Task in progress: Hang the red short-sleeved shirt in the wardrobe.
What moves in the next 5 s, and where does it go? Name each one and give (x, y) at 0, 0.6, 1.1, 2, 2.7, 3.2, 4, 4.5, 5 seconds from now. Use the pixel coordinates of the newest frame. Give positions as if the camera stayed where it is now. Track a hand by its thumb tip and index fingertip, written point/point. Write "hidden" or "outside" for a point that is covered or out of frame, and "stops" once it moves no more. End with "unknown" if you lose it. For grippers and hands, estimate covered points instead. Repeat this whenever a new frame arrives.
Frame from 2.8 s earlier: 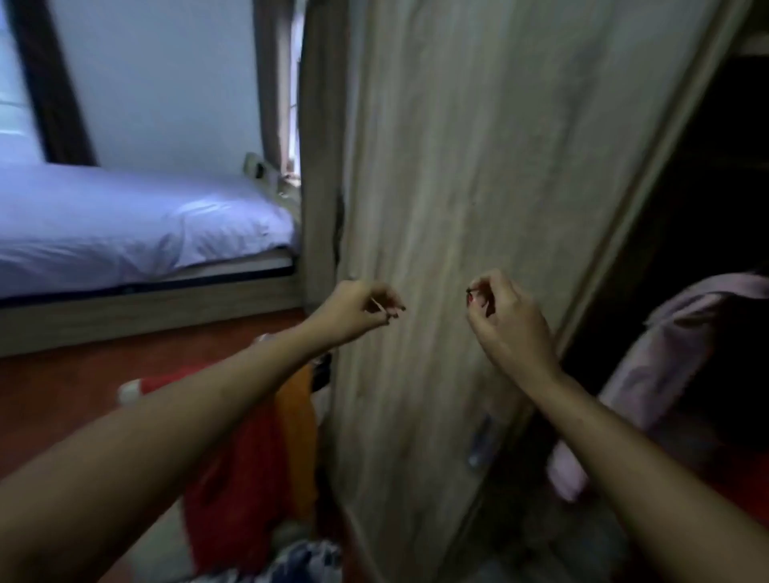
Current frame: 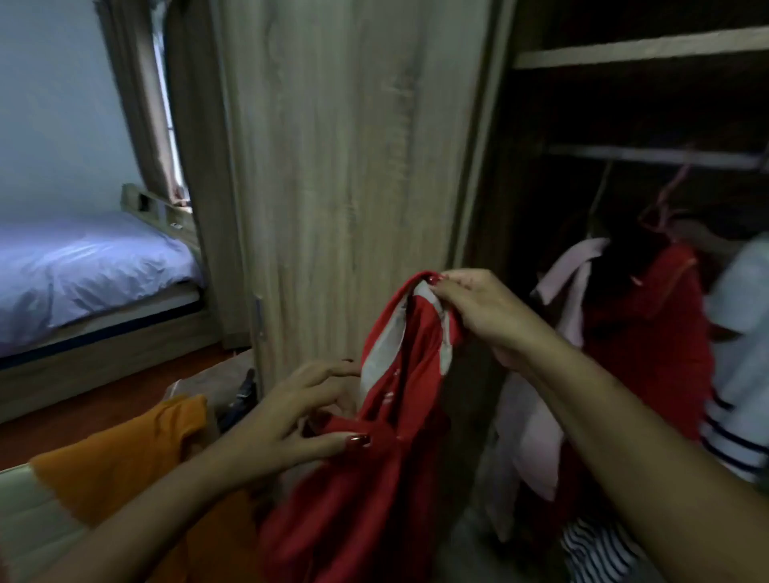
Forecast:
red polo shirt with white trim: (373, 469) (659, 470) (648, 463) (642, 509) (628, 532) outside outside outside outside
mint green hanger: hidden outside outside outside (709, 428) (725, 445) outside outside outside
white shirt with dark stripes: (733, 397) (733, 397) (733, 397) (733, 397) (733, 397) (733, 397) (699, 330) (725, 405) outside
left hand: (363, 420)/(367, 411) (577, 367)/(591, 311) (604, 335)/(655, 296) (598, 345)/(645, 305) (530, 331)/(575, 341) (613, 393)/(658, 384) (629, 361)/(627, 346) (633, 356)/(624, 365) (609, 357)/(641, 370)
right hand: (425, 281)/(420, 307) outside outside outside (762, 477)/(762, 498) (749, 430)/(747, 445) outside outside outside

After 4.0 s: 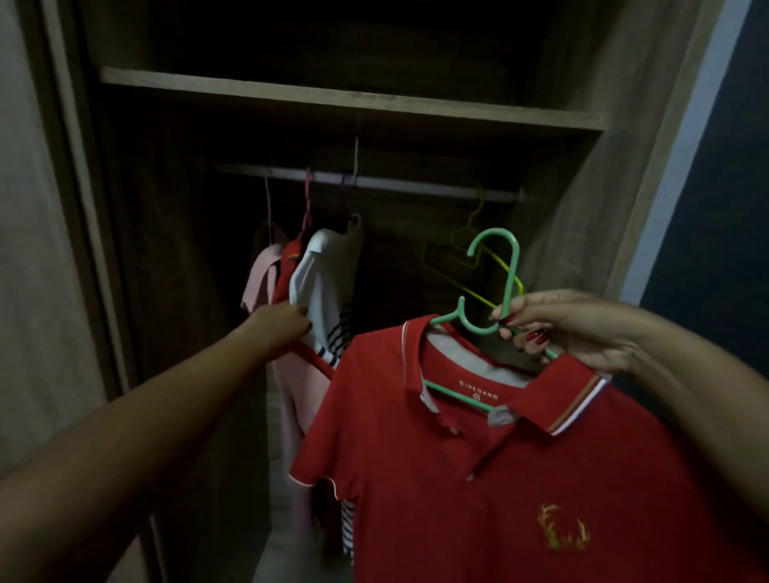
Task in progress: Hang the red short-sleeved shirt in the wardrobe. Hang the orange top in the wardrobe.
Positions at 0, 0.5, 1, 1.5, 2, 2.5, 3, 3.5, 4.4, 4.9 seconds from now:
red polo shirt with white trim: (505, 493) (432, 375) (410, 375) (405, 358) stops
mint green hanger: (475, 343) (429, 210) (413, 233) hidden hidden hidden hidden hidden (412, 236) (412, 236)
orange T-shirt: hidden hidden hidden hidden outside hidden hidden hidden outside (259, 416)
white shirt with dark stripes: (327, 307) (315, 361) (324, 348) (357, 346) stops
left hand: (303, 344)/(304, 331) (287, 341)/(290, 349) (260, 349)/(290, 351) outside outside unknown
right hand: (505, 324)/(491, 321) (438, 220)/(430, 205) (414, 243)/(415, 247) (92, 346)/(61, 345) outside outside outside outside (269, 252)/(248, 257) (428, 226)/(429, 225)

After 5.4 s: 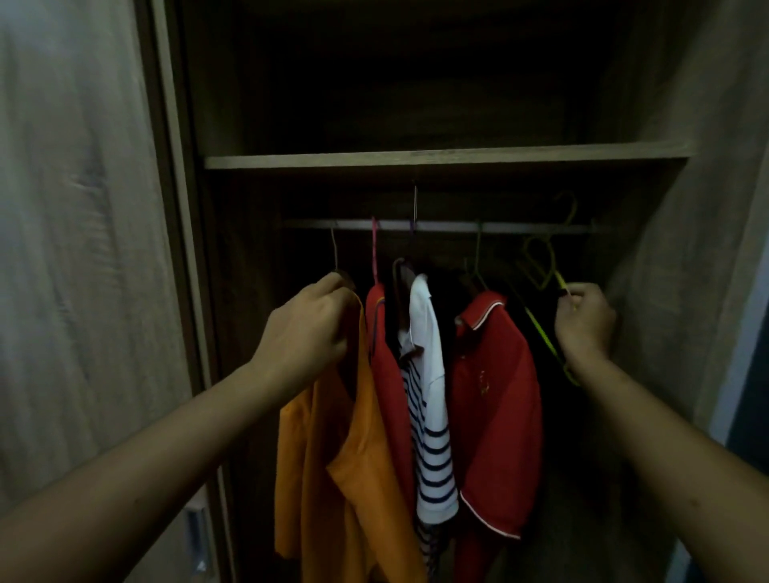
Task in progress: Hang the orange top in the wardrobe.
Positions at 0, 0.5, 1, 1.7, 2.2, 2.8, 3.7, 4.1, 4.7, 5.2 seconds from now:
red polo shirt with white trim: (495, 421) (495, 421) (495, 421) (495, 421) (495, 421) (495, 421) (495, 421) (450, 398) (425, 414) (438, 438)
orange T-shirt: (342, 463) (375, 477) (381, 506) (358, 538) (363, 553) (391, 565) (659, 550) (587, 483) (527, 427) (539, 453)
lime green hanger: (547, 288) (561, 352) (521, 350) (417, 386) (437, 471) (395, 421) (632, 378) (583, 309) (548, 260) (548, 248)
left hand: (347, 325)/(359, 295) (358, 340)/(380, 301) (377, 376)/(407, 327) (323, 382)/(359, 338) (280, 396)/(328, 359) (321, 415)/(334, 416) (542, 343)/(559, 323) (447, 360)/(434, 362) (444, 365)/(427, 371) (432, 389)/(422, 396)
right hand: (567, 300)/(565, 293) (582, 368)/(570, 385) (523, 390)/(512, 371) (433, 425)/(425, 422) (462, 499)/(444, 501) (421, 407)/(414, 422) outside/(733, 419) unknown

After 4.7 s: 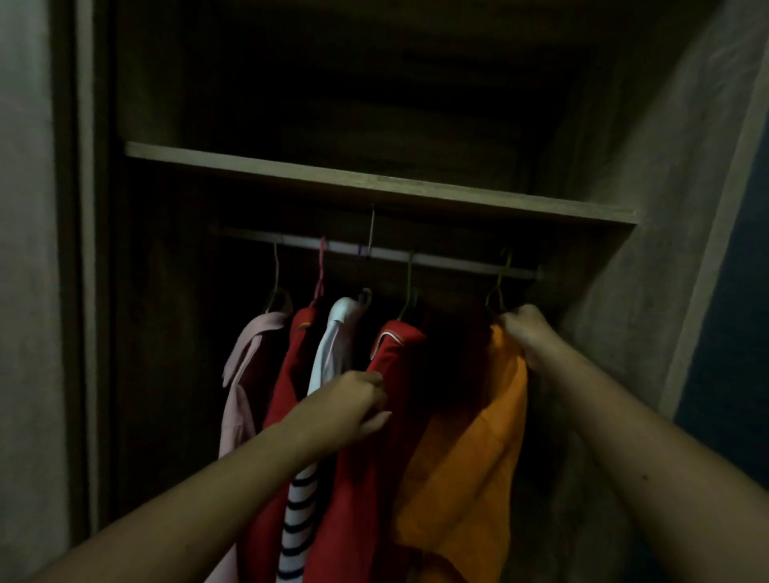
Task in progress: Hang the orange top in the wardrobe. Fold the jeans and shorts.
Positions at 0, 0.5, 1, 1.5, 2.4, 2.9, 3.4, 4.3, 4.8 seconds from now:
red polo shirt with white trim: (367, 469) (380, 496) (296, 571) hidden hidden hidden hidden hidden hidden
orange T-shirt: (469, 475) (483, 511) hidden hidden hidden hidden hidden hidden hidden
left hand: (390, 409)/(371, 414) (375, 435)/(362, 442) outside unknown
right hand: (492, 324)/(489, 329) (469, 331)/(478, 312) outside outside unknown

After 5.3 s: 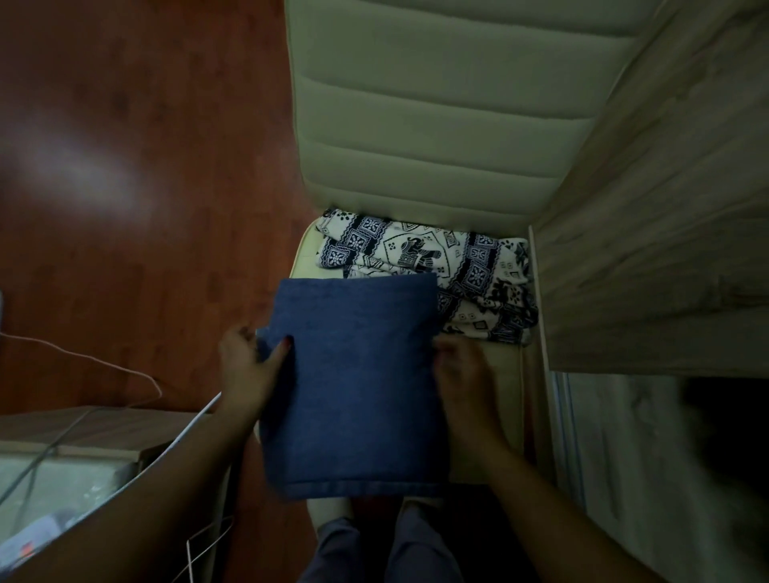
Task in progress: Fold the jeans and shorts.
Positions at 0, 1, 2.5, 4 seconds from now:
elephant-print shorts: (427, 262) (487, 190) hidden hidden
left hand: (295, 334)/(268, 330) (357, 128)/(388, 136) unknown
right hand: (436, 356)/(434, 338) (503, 194)/(537, 134) unknown

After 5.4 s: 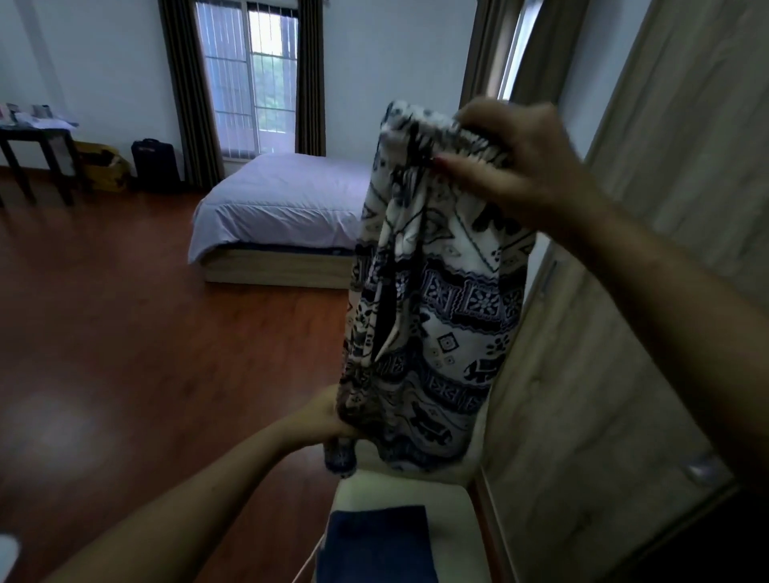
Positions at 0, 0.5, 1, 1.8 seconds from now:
elephant-print shorts: (427, 301) (441, 445) (428, 525) (378, 555)
right hand: (433, 146)/(442, 136) (537, 371)/(540, 375) (490, 470)/(499, 475) (417, 543)/(424, 532)

